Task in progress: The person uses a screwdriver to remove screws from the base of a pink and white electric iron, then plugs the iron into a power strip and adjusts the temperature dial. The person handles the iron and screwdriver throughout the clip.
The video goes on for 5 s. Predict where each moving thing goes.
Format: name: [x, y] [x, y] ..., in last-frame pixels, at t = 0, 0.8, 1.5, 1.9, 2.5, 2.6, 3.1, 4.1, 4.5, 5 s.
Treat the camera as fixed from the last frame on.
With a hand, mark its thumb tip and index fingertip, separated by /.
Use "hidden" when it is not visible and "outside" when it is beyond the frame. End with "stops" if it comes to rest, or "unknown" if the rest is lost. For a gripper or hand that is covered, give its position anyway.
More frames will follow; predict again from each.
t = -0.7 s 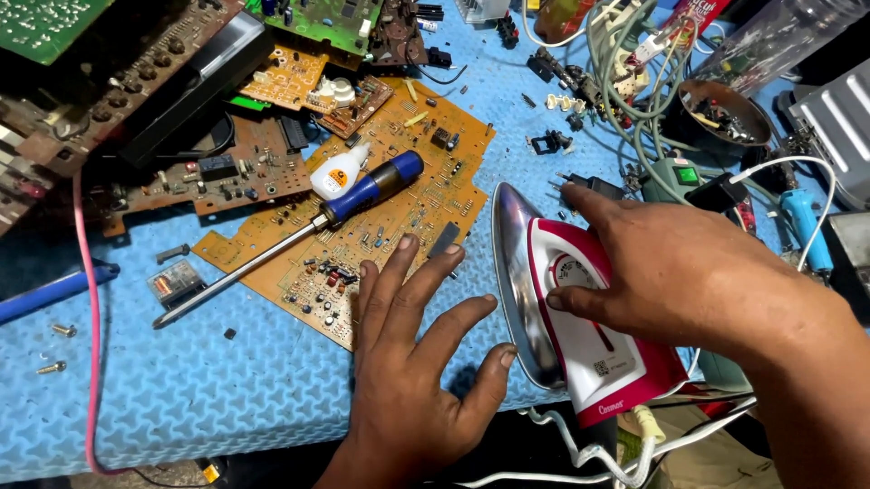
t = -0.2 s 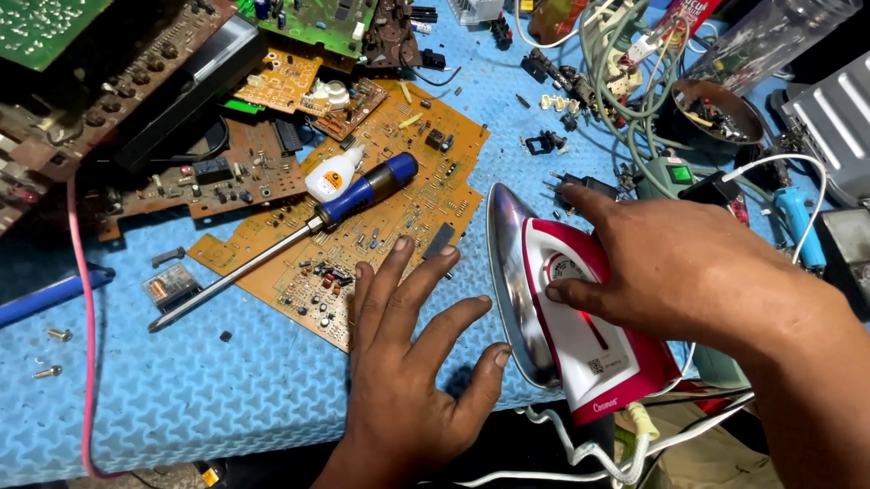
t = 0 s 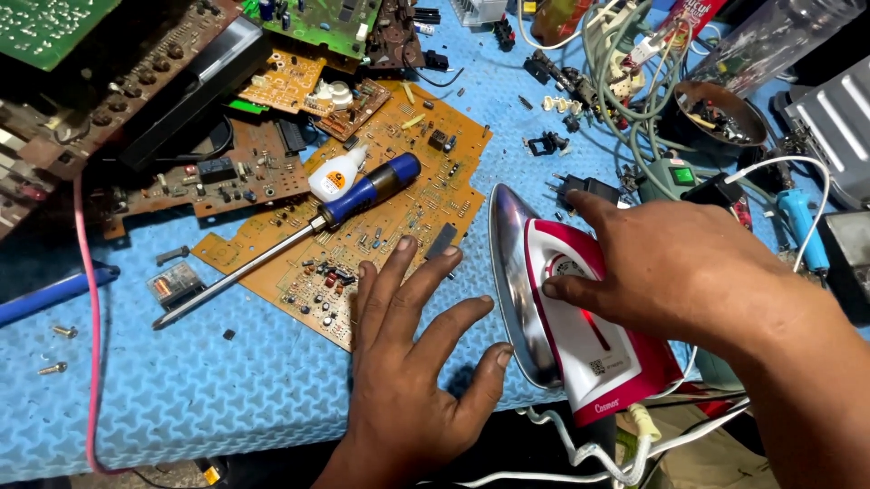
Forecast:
pink and white electric iron: [576, 319] [575, 318] [576, 321] [576, 321] [577, 321] [577, 321] [577, 322] [591, 354] [565, 347] [602, 334]
left hand: [502, 346]/[491, 308] [500, 345]/[489, 310] [500, 346]/[490, 311] [499, 347]/[490, 310] [502, 347]/[492, 309] [501, 347]/[491, 310] [501, 347]/[490, 310] [448, 292]/[472, 205] unknown
right hand: [552, 285]/[567, 188] [548, 277]/[564, 187] [551, 291]/[561, 183] [545, 271]/[566, 193] [547, 283]/[565, 191] [548, 279]/[566, 192] [546, 276]/[570, 195] [643, 373]/[640, 274] [630, 392]/[625, 291] [685, 353]/[671, 259]

